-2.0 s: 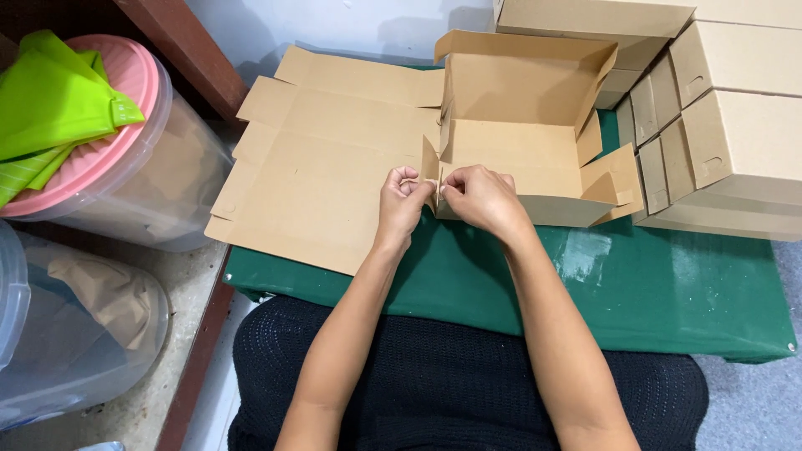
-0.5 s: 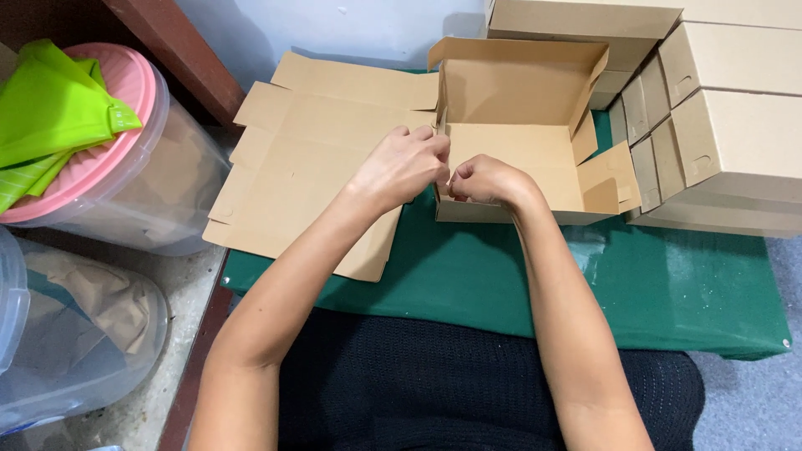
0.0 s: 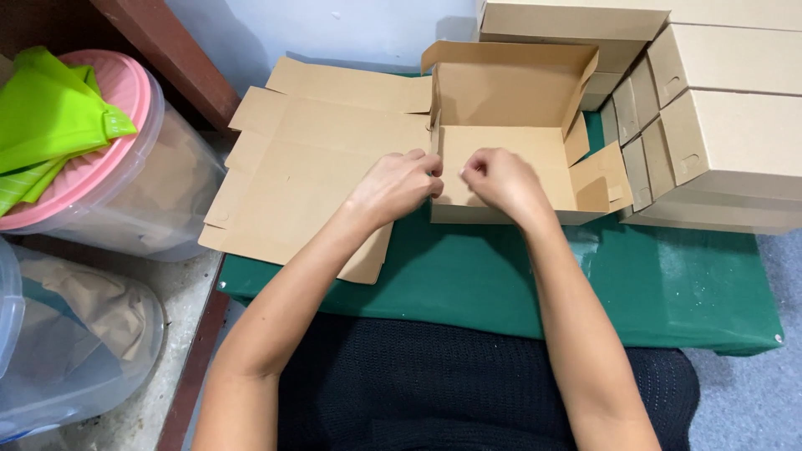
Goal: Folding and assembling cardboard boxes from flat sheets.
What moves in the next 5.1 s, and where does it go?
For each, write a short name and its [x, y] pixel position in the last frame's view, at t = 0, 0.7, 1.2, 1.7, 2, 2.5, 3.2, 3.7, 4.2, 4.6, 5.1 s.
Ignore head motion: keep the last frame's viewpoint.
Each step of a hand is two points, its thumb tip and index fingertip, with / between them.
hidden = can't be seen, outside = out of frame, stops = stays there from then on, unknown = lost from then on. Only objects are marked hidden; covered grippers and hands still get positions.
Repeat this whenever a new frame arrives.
open brown cardboard box: [509, 140] [501, 138] [499, 136] [498, 134] [499, 135] [498, 135] [498, 135] [497, 135] stops
left hand: [431, 186]/[433, 193] [507, 208]/[526, 193] [561, 222]/[576, 195] [557, 216]/[575, 192] [558, 215]/[575, 193] [558, 198]/[568, 197] [562, 203]/[573, 191] [560, 197]/[571, 189] [549, 199]/[552, 183] [548, 203]/[552, 213] [544, 188]/[564, 174]
right hand: [470, 175]/[469, 183] [607, 189]/[612, 177] [589, 199]/[584, 209] [579, 197]/[577, 206] [575, 201]/[575, 207] [568, 204]/[569, 210] [570, 207]/[567, 210] [584, 199]/[580, 202] [572, 197]/[570, 202] [563, 199]/[568, 208] [568, 207]/[575, 221]

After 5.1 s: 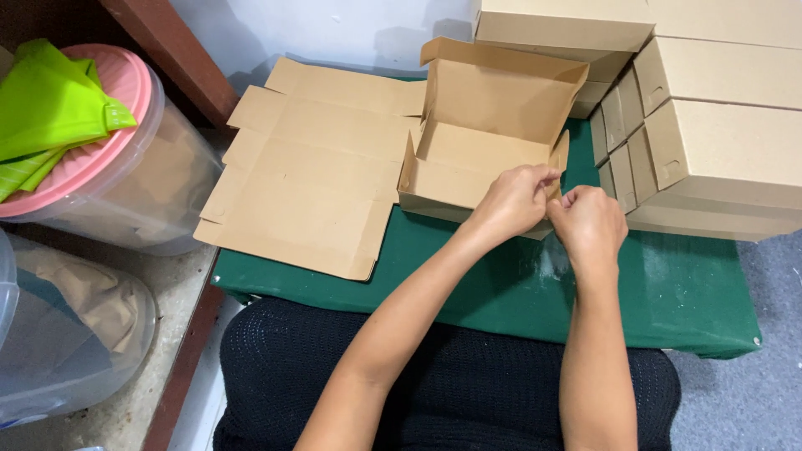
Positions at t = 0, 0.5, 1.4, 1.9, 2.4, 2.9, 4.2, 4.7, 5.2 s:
open brown cardboard box: [489, 140] [491, 140] [497, 147] [504, 150] [505, 155] stops
left hand: [537, 189]/[556, 177] [425, 134]/[432, 123] [411, 161]/[421, 154] [402, 162]/[410, 136] [411, 168]/[409, 168] [412, 158]/[407, 150] [411, 156]/[411, 148] [414, 158]/[412, 151] [415, 159]/[413, 159]
right hand: [560, 210]/[566, 224] [527, 178]/[543, 164] [421, 128]/[409, 123] [441, 155]/[440, 130] [443, 173]/[433, 157] [436, 183]/[432, 175] [437, 168]/[428, 168] [426, 168]/[426, 163] [432, 168]/[427, 161]

